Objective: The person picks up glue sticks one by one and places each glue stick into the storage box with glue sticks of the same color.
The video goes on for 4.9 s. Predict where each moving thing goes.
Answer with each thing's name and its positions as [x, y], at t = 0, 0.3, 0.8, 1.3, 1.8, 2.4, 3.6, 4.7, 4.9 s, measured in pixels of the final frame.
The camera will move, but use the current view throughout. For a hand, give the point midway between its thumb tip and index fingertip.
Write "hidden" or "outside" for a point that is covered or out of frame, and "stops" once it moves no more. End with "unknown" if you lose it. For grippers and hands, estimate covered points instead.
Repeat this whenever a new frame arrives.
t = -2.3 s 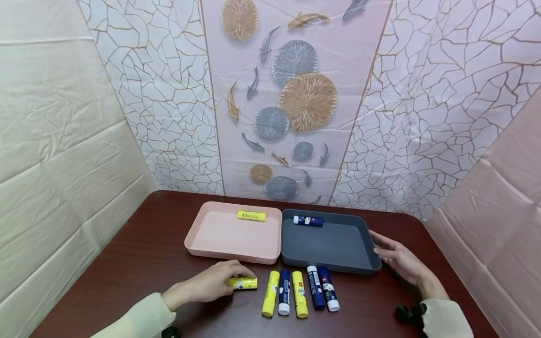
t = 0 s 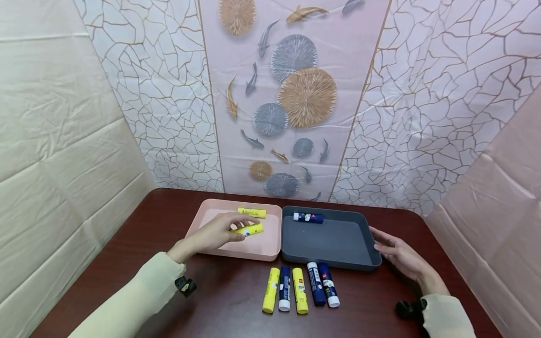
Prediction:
yellow glue stick: [249, 230] [253, 218] [253, 216] [256, 216] [257, 215] [254, 217] stops
left hand: [258, 229] [260, 218] [262, 215] [265, 216] [266, 215] [264, 216] [262, 217] [268, 205] [266, 205]

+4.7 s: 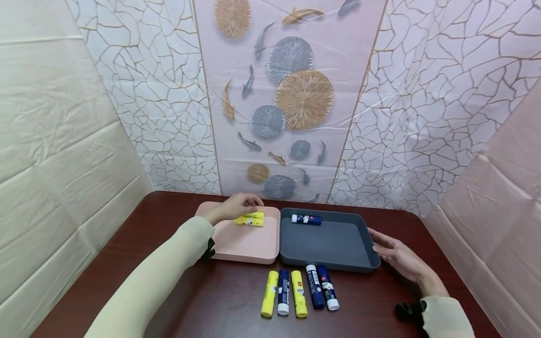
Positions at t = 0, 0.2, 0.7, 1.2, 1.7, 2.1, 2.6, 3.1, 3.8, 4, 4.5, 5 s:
yellow glue stick: [270, 294] [270, 294] [270, 294] [270, 294] [270, 294] [270, 294] [270, 294] [270, 294] [270, 294] [267, 293] [255, 288] [256, 286]
left hand: [265, 207] [264, 208] [261, 217] [262, 226] [264, 239] [269, 255] [275, 267] [278, 274] [283, 281] [279, 282] [271, 280] [265, 285]

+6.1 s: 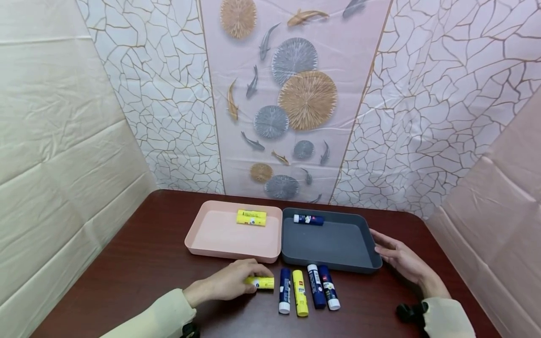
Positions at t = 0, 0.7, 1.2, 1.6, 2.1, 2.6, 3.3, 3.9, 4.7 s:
yellow glue stick: [260, 283] [261, 273] [260, 256] [257, 247] [254, 237] [254, 222] [253, 217] [253, 218] [255, 226]
left hand: [270, 281] [272, 270] [269, 254] [266, 244] [264, 235] [263, 222] [263, 218] [263, 217] [264, 224]

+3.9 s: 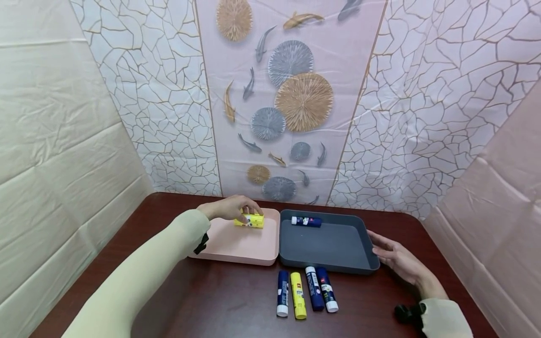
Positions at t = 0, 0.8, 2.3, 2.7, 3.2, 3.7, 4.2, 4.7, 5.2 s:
left hand: [260, 219] [261, 226] [260, 227] [260, 226] [260, 214] [265, 225] [270, 242] [281, 261] [289, 272]

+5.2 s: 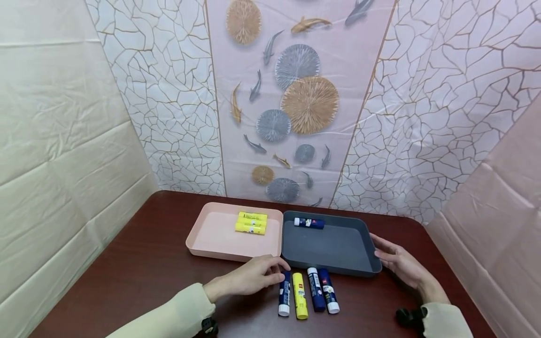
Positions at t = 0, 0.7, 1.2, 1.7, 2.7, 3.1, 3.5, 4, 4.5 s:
dark blue glue stick: [285, 293] [287, 295] [279, 292] [279, 284] [277, 283] [277, 281] [278, 279] [280, 271] [290, 259]
left hand: [292, 272] [296, 286] [293, 290] [285, 283] [286, 282] [286, 280] [287, 278] [290, 270] [299, 257]

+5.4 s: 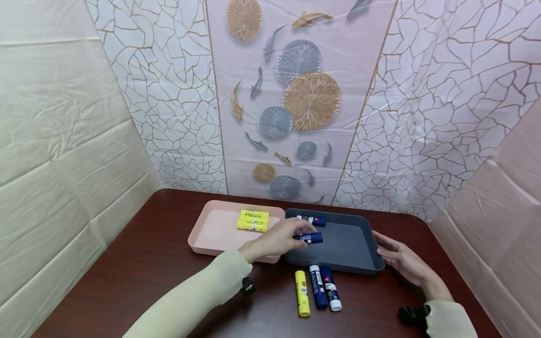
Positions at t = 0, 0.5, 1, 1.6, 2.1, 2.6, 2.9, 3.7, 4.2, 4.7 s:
dark blue glue stick: [309, 238] [312, 226] [314, 222] [317, 218] [319, 221] [318, 222] [318, 225] [316, 227] [312, 227] [310, 227]
left hand: [317, 238] [320, 225] [323, 220] [325, 217] [327, 219] [325, 221] [324, 223] [322, 225] [324, 221] [323, 216]

